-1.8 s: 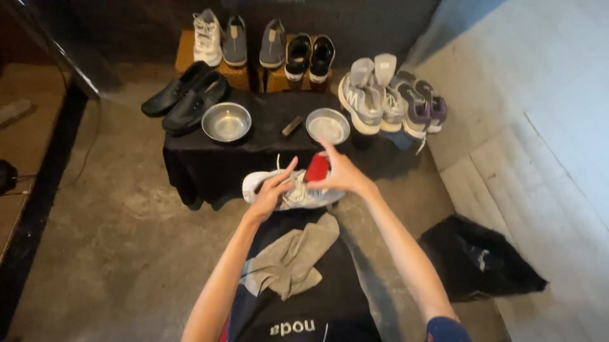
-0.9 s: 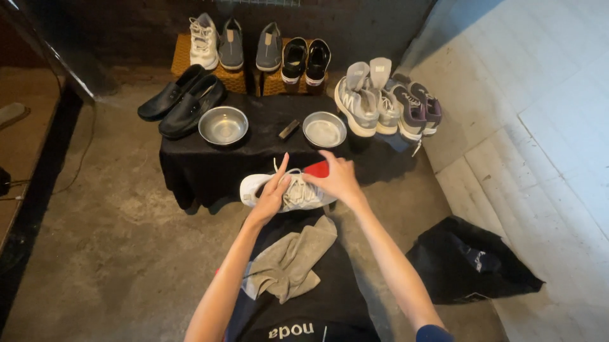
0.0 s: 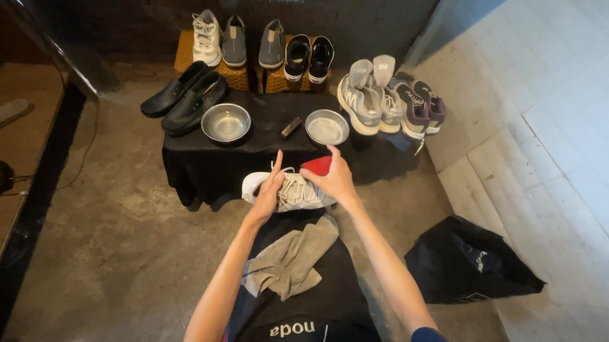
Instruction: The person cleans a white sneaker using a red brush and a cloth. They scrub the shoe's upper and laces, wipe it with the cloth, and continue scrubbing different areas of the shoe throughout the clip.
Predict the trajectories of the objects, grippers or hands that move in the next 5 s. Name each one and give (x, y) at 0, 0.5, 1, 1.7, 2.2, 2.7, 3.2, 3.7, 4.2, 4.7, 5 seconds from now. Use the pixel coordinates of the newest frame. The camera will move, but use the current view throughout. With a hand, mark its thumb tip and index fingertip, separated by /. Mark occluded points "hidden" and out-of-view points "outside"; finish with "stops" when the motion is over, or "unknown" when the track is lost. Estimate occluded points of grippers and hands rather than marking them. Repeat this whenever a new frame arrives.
red brush: (317, 166) (305, 181) (314, 169) (322, 175) (327, 181) (324, 193) (319, 187) (309, 180) (300, 197) (303, 177) (303, 174)
left hand: (282, 172)/(280, 149) (285, 176)/(288, 155) (285, 176)/(289, 156) (283, 175)/(287, 155) (282, 172)/(288, 153) (284, 173)/(289, 154) (283, 176)/(290, 158) (281, 181)/(290, 162) (284, 184)/(294, 165) (283, 181)/(291, 163) (282, 178)/(289, 160)
right hand: (299, 172)/(328, 145) (297, 205)/(307, 152) (304, 187)/(309, 146) (315, 201)/(313, 155) (324, 207)/(316, 156) (327, 221)/(311, 169) (317, 217)/(308, 161) (300, 209)/(306, 151) (300, 227)/(290, 170) (293, 202)/(301, 152) (292, 196)/(302, 150)

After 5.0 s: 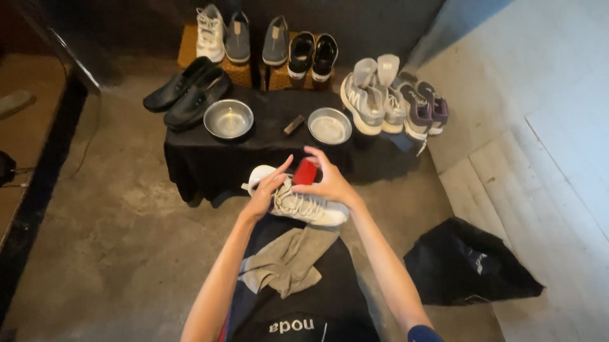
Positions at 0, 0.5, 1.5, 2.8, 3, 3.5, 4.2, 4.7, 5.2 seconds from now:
white lace-up sneaker: (297, 199) (296, 200) (297, 200) (292, 189) stops
red brush: (305, 173) (299, 170) (315, 176) (321, 189) (325, 180) (306, 192) (309, 195) (329, 176) (317, 203)
left hand: (284, 176)/(292, 158) (282, 174)/(288, 157) (292, 187)/(295, 165) (286, 170)/(288, 151) (286, 165)/(289, 146) stops
right hand: (295, 194)/(306, 148) (286, 187)/(297, 149) (305, 200)/(310, 155) (314, 213)/(322, 159) (317, 205)/(330, 147) (302, 218)/(301, 161) (307, 221)/(300, 162) (321, 198)/(333, 144) (319, 222)/(310, 173)

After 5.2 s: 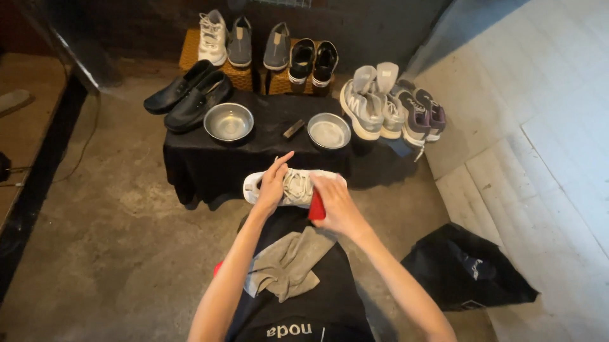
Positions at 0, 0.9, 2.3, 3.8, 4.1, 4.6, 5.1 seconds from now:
white lace-up sneaker: (294, 188) (294, 187) (230, 201) (278, 186) (280, 188) (281, 192) (276, 179)
red brush: (317, 206) (338, 175) (280, 162) (294, 141) stops
grey cloth: (288, 263) (288, 263) (288, 263) (297, 249) (307, 202) (304, 184) (289, 211)
left hand: (284, 166)/(292, 151) (282, 165)/(288, 149) (192, 210)/(190, 195) (244, 181)/(240, 165) (265, 184)/(261, 170) (279, 182)/(271, 167) (257, 173)/(250, 161)
right hand: (318, 225)/(310, 176) (334, 196)/(340, 141) (268, 175)/(281, 147) (305, 243)/(301, 242) (283, 189)/(289, 177) (294, 164)/(305, 157) (296, 197)/(297, 189)

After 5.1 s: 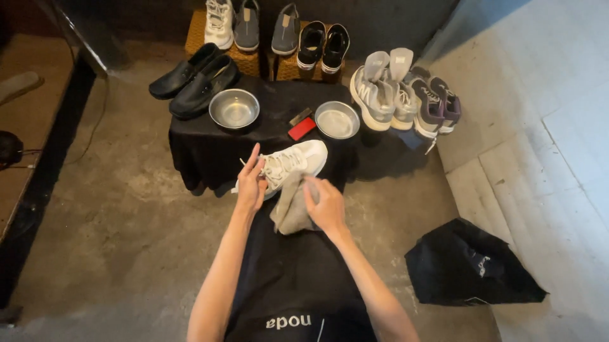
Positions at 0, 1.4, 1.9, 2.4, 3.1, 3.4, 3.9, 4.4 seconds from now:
white lace-up sneaker: (283, 167) (286, 188) (291, 193) (289, 188) (288, 172) stops
grey cloth: (293, 204) (318, 187) (357, 188) (321, 187) (309, 214) (335, 180) (311, 209) (283, 198)
left hand: (264, 160)/(258, 148) (276, 181)/(275, 165) (282, 182)/(280, 166) (289, 180)/(281, 159) (280, 154)/(269, 143) (273, 151)/(262, 142) (276, 157)/(267, 145) (268, 154)/(269, 146)
right hand: (303, 187)/(304, 179) (312, 175)/(320, 166) (376, 152)/(380, 159) (316, 172)/(325, 169) (309, 201)/(315, 197) (341, 162)/(351, 153) (301, 190)/(303, 188) (272, 183)/(274, 172)

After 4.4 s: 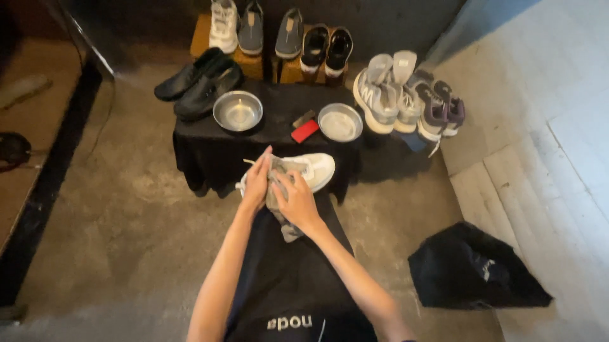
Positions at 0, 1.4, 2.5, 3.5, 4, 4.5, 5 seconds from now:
white lace-up sneaker: (289, 173) (278, 215) (282, 195) (285, 189) (279, 176) (297, 187) (305, 183)
grey cloth: (284, 199) (313, 222) (328, 223) (323, 221) (297, 271) (304, 270) (304, 270)
left hand: (269, 156)/(269, 148) (269, 207)/(269, 170) (278, 179)/(259, 152) (296, 182)/(293, 155) (270, 162)/(254, 141) (291, 175)/(279, 140) (297, 170)/(273, 124)
right hand: (272, 185)/(274, 174) (305, 218)/(297, 209) (316, 193)/(320, 171) (310, 217)/(314, 199) (289, 291)/(280, 260) (364, 172)/(320, 183) (335, 191)/(305, 192)

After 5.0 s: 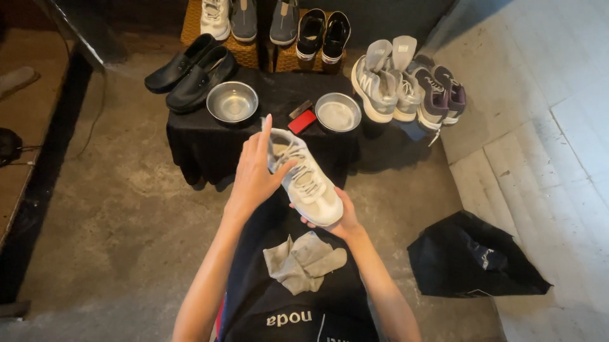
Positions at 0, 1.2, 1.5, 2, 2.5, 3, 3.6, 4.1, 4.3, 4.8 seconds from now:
white lace-up sneaker: (304, 178) (299, 181) (286, 179) (284, 173) (284, 172) (287, 172) (290, 172) (293, 173) (291, 176) (292, 179)
red brush: (302, 122) (302, 122) (302, 122) (304, 111) (300, 114) (324, 93) (335, 97) (339, 100) (349, 88) (349, 89)
left hand: (294, 164)/(269, 117) (304, 162)/(301, 141) (288, 153)/(279, 138) (280, 151)/(267, 139) (282, 151)/(270, 141) (295, 161)/(290, 143) (300, 162)/(293, 141) (301, 165)/(297, 144) stops
right hand: (334, 185)/(303, 186) (330, 181)/(302, 179) (314, 174)/(301, 176) (289, 134)/(302, 114) (289, 134)/(300, 115) (309, 112)/(326, 91) (320, 112)/(342, 98) (324, 113)/(349, 101) (332, 96)/(362, 86) (331, 97)/(362, 86)

